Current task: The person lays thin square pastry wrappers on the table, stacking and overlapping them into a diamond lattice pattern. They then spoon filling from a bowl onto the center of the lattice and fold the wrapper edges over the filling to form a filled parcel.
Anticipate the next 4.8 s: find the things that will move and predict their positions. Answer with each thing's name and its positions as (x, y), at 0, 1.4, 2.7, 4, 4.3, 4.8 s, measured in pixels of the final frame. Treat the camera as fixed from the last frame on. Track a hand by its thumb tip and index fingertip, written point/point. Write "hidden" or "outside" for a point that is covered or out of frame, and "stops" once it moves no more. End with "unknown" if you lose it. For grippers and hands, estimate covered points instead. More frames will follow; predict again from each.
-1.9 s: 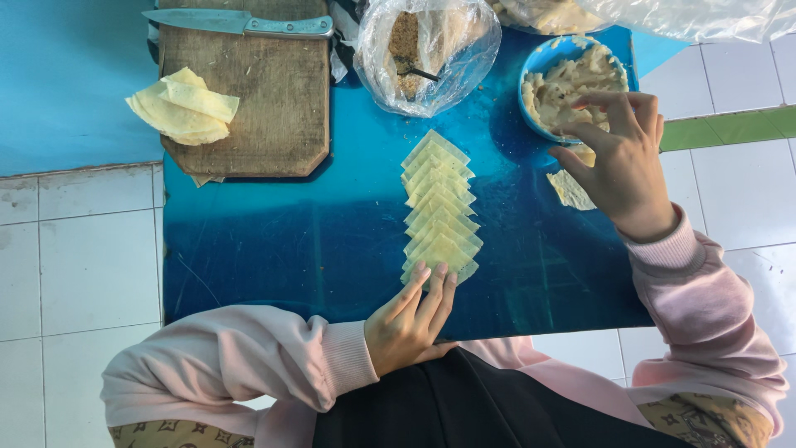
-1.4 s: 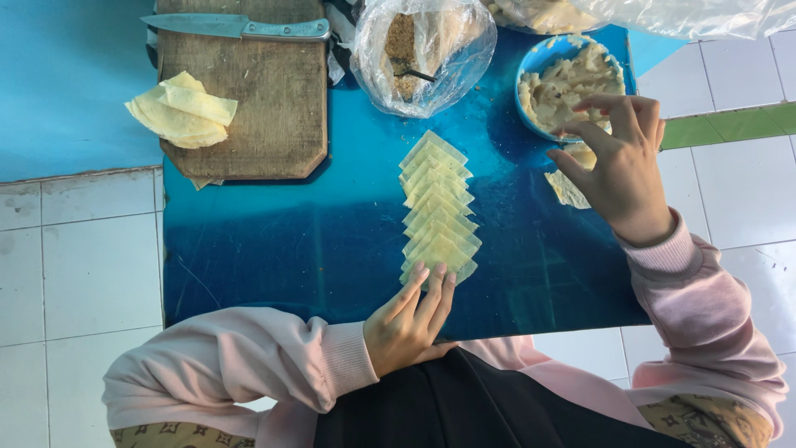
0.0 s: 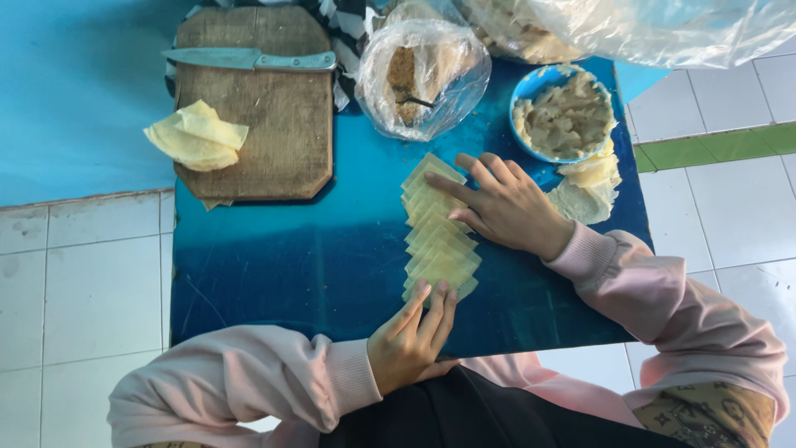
right hand: (447, 217)/(427, 175) (434, 190)/(423, 149) (560, 180)/(563, 156) (465, 301)/(436, 262) (459, 291)/(426, 251) (450, 235)/(420, 205)

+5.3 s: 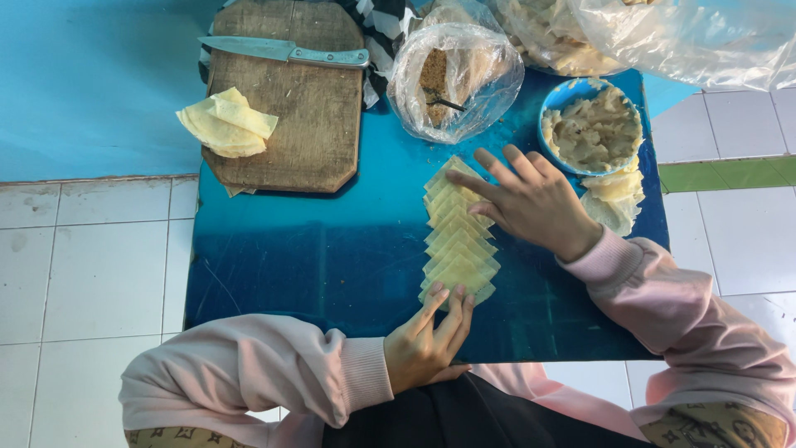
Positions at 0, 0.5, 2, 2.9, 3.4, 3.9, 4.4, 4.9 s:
small black spoon: (445, 103) (445, 103) (445, 103) (445, 103) (441, 65) (444, 77) (445, 72) (475, 102)
left hand: (467, 368)/(464, 295) (467, 371)/(463, 296) (472, 363)/(468, 294) (422, 275)/(425, 264) (413, 272)/(409, 267) (424, 274)/(424, 266) (421, 288)/(428, 276) (430, 292)/(436, 286)
right hand: (467, 209)/(447, 172) (463, 194)/(457, 143) (499, 309)/(472, 268) (446, 98)/(461, 66) (445, 46)/(445, 39) (450, 62)/(447, 56) (459, 61)/(453, 58) (510, 98)/(497, 97)

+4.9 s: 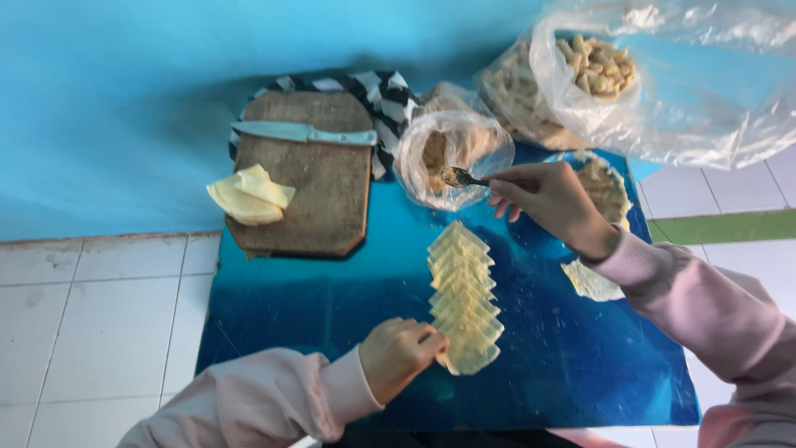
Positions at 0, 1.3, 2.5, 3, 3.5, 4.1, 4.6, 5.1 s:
small black spoon: (470, 180) (481, 346) (483, 346) (462, 182) (449, 184) stops
thin yellow pastry wrapper: (469, 351) (481, 346) (478, 352) (487, 355) (482, 346) (476, 343) (469, 339) (468, 338)
left hand: (432, 358)/(438, 352) (460, 353)/(454, 339) (451, 357)/(450, 345) (467, 359)/(467, 346) (457, 350)/(466, 339) stops
right hand: (497, 184)/(487, 181) (524, 389)/(511, 349) (520, 351)/(507, 339) (488, 205)/(485, 188) (503, 320)/(498, 308) (511, 347)/(493, 333) (488, 346)/(480, 332) (497, 353)/(476, 337)

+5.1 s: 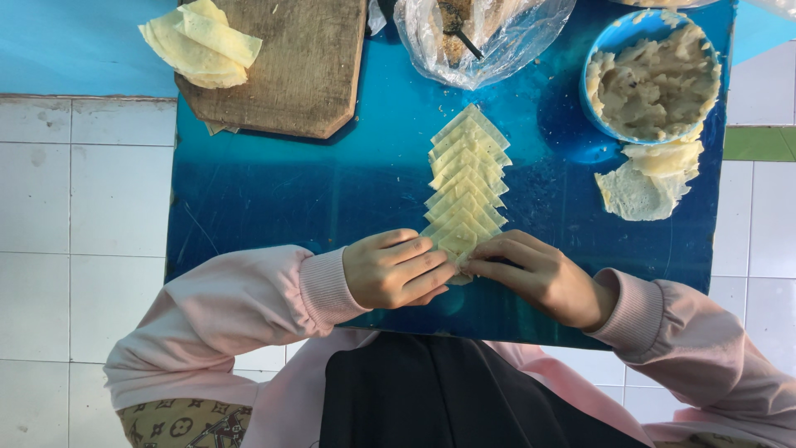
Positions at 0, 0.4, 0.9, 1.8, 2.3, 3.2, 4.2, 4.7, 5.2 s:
thin yellow pastry wrapper: (460, 261) (461, 261) (464, 266) (467, 255) (467, 256) (466, 256) (464, 255) (459, 250) (457, 241)
left hand: (443, 283)/(451, 263) (444, 282)/(449, 262) (448, 291)/(447, 265) (455, 263)/(454, 253) (453, 269)/(449, 258) (449, 268)/(450, 259) (452, 263)/(444, 252) (450, 258)/(434, 246) (446, 245)/(441, 238)
right hand: (493, 284)/(469, 263) (496, 288)/(467, 261) (494, 294)/(475, 281) (486, 273)/(478, 258) (483, 277)/(481, 258) (497, 275)/(478, 256) (485, 272)/(481, 257) (487, 263)/(476, 247) (476, 258)/(473, 241)

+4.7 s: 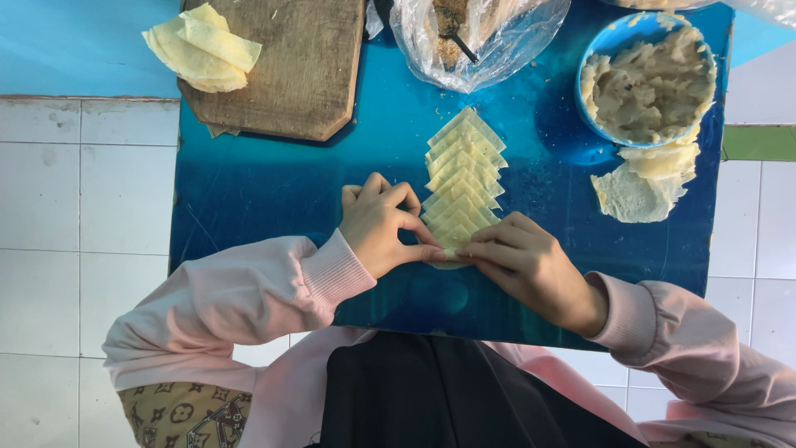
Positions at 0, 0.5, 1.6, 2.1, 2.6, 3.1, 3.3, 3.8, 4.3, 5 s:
thin yellow pastry wrapper: (449, 253) (446, 244) (453, 230) (454, 230) (447, 224) (450, 219) (452, 217) (458, 213) (460, 203) (477, 203)
left hand: (440, 260)/(425, 249) (436, 247)/(430, 241) (445, 236)/(432, 227) (445, 235)/(440, 224) (447, 233)/(437, 221) (448, 226)/(441, 218) (445, 222)/(440, 214) (451, 222)/(445, 211) (448, 217)/(452, 193) (450, 243)/(469, 226)
right hand: (475, 266)/(464, 250) (465, 261)/(461, 244) (470, 247)/(461, 226) (467, 244)/(465, 226) (467, 236)/(460, 221) (465, 236)/(459, 217) (466, 232)/(461, 215) (467, 229)/(467, 209) (477, 220)/(467, 193) (490, 217)/(493, 195)

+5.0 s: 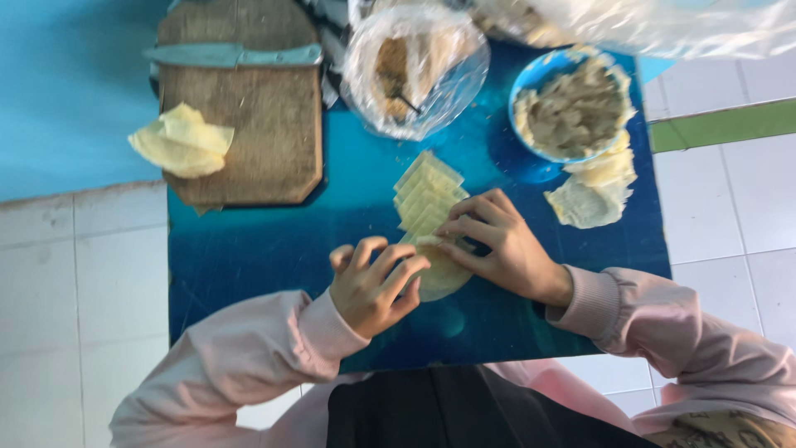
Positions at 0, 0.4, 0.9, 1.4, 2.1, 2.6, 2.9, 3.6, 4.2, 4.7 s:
small black spoon: (405, 102) (405, 102) (405, 102) (401, 84) (393, 57) (395, 69) (398, 73) (428, 101) (457, 263) (452, 270)
left hand: (415, 279)/(425, 262) (420, 296)/(424, 278) (394, 296)/(400, 292) (383, 305)/(386, 304) (381, 312)/(392, 302) (388, 319)/(395, 314) (386, 317)/(394, 313) (397, 312)/(402, 307) (416, 306)/(402, 299) (416, 304)/(398, 298)
right hand: (444, 250)/(442, 231) (587, 120)/(609, 103) (456, 116)/(469, 79) (407, 113)/(395, 88) (381, 73)/(380, 57) (385, 84)/(384, 77) (387, 80)/(382, 79) (445, 122)/(435, 113) (486, 284)/(473, 273) (479, 304)/(469, 290)

